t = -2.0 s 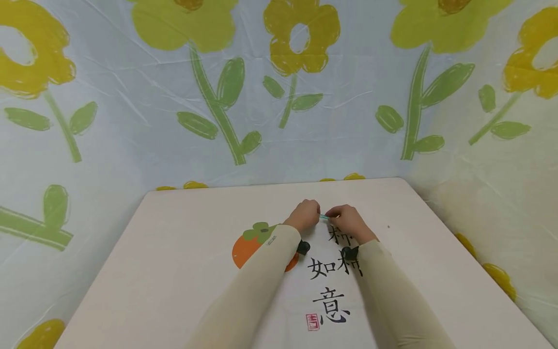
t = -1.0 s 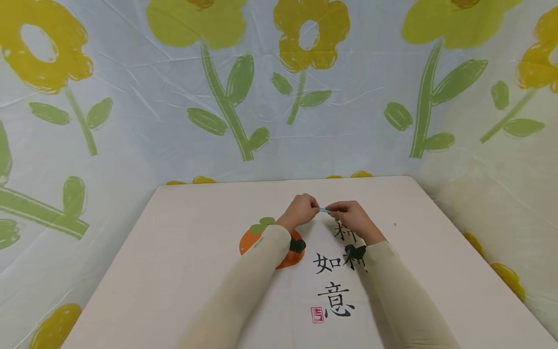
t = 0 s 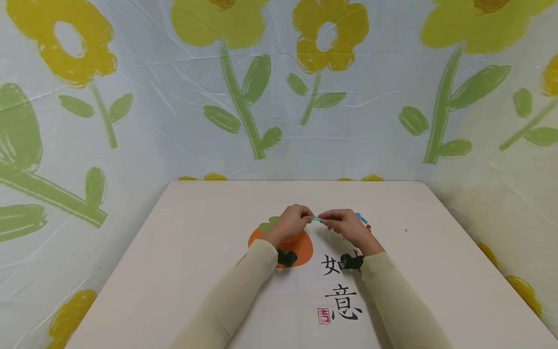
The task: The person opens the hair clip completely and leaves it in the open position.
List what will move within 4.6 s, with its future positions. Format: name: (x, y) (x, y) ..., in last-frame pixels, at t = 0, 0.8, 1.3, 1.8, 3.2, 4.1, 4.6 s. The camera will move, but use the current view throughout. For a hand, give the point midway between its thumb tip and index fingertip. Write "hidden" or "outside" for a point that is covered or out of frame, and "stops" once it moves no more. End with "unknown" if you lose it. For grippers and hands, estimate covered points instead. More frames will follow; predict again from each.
teal hair clip: (316, 219) (306, 226) (300, 231) (301, 233) (301, 242) (301, 248) (301, 249)
left hand: (314, 220) (303, 226) (297, 232) (299, 234) (297, 244) (298, 248) (298, 248)
right hand: (323, 220) (312, 227) (307, 231) (307, 234) (308, 241) (309, 247) (309, 248)

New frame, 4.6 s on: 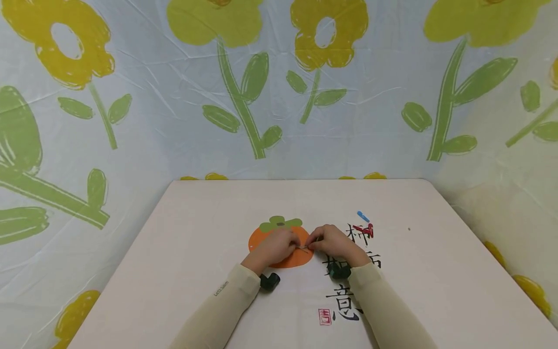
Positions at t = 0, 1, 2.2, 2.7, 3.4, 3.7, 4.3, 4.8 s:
left hand: (299, 248) (308, 242) (335, 230) (343, 225) (349, 224) (352, 226) (355, 228) (355, 229)
right hand: (310, 247) (314, 240) (343, 224) (356, 221) (367, 229) (367, 232) stops

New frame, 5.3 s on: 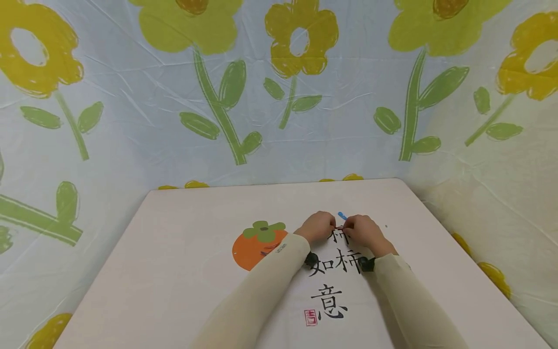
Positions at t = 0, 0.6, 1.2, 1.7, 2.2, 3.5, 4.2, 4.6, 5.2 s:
red hair clip: (339, 228) (337, 223) (321, 220) (307, 222) (298, 226) (285, 236) stops
left hand: (336, 229) (334, 224) (319, 222) (304, 224) (295, 229) (283, 236) stops
right hand: (347, 231) (344, 226) (328, 221) (314, 223) (304, 228) (292, 235) (292, 239) stops

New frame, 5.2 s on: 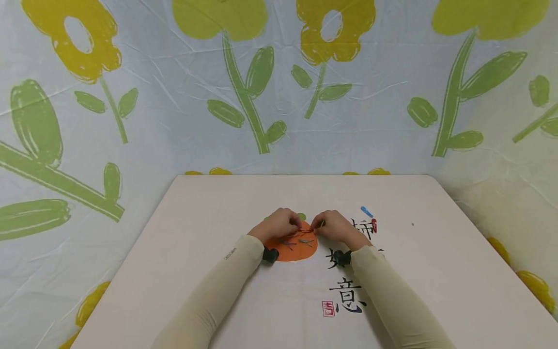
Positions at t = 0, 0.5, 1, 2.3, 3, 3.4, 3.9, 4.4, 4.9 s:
left hand: (300, 230) (303, 226) (317, 226) (353, 234) (367, 233) (370, 231) stops
right hand: (315, 232) (321, 230) (333, 227) (366, 221) (374, 219) (377, 220) (375, 223) (374, 221) (374, 216)

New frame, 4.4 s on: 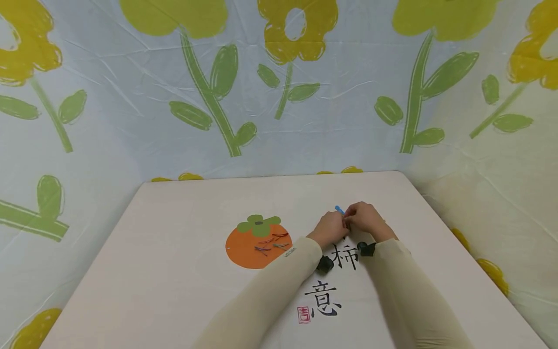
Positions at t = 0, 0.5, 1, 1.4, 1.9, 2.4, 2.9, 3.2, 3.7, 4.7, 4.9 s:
red hair clip: (347, 223) (344, 218) (338, 216) (335, 214) (326, 214) (316, 215) (305, 216) (298, 218) (288, 220) (277, 225) (277, 225)
left hand: (346, 232) (346, 229) (338, 222) (332, 217) (323, 216) (314, 216) (305, 217) (298, 219) (287, 222) (276, 226) (275, 226)
right hand: (348, 220) (347, 215) (343, 214) (341, 214) (333, 214) (324, 215) (313, 217) (306, 218) (295, 220) (285, 227) (284, 226)

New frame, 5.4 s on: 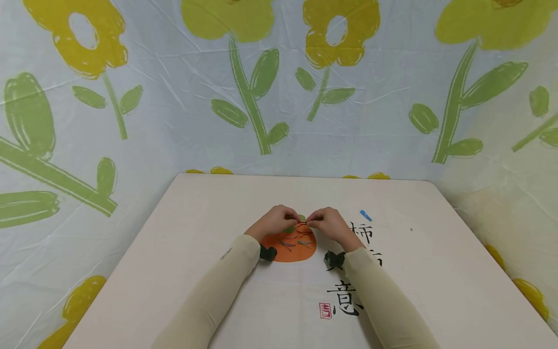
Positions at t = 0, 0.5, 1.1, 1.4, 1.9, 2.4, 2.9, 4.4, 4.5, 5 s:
left hand: (300, 224) (298, 224) (298, 225) (297, 225) (298, 223) (305, 221) (317, 217) (345, 213) (346, 214) (352, 213)
right hand: (308, 224) (308, 225) (308, 227) (307, 227) (309, 227) (317, 224) (327, 218) (359, 210) (361, 211) (366, 212)

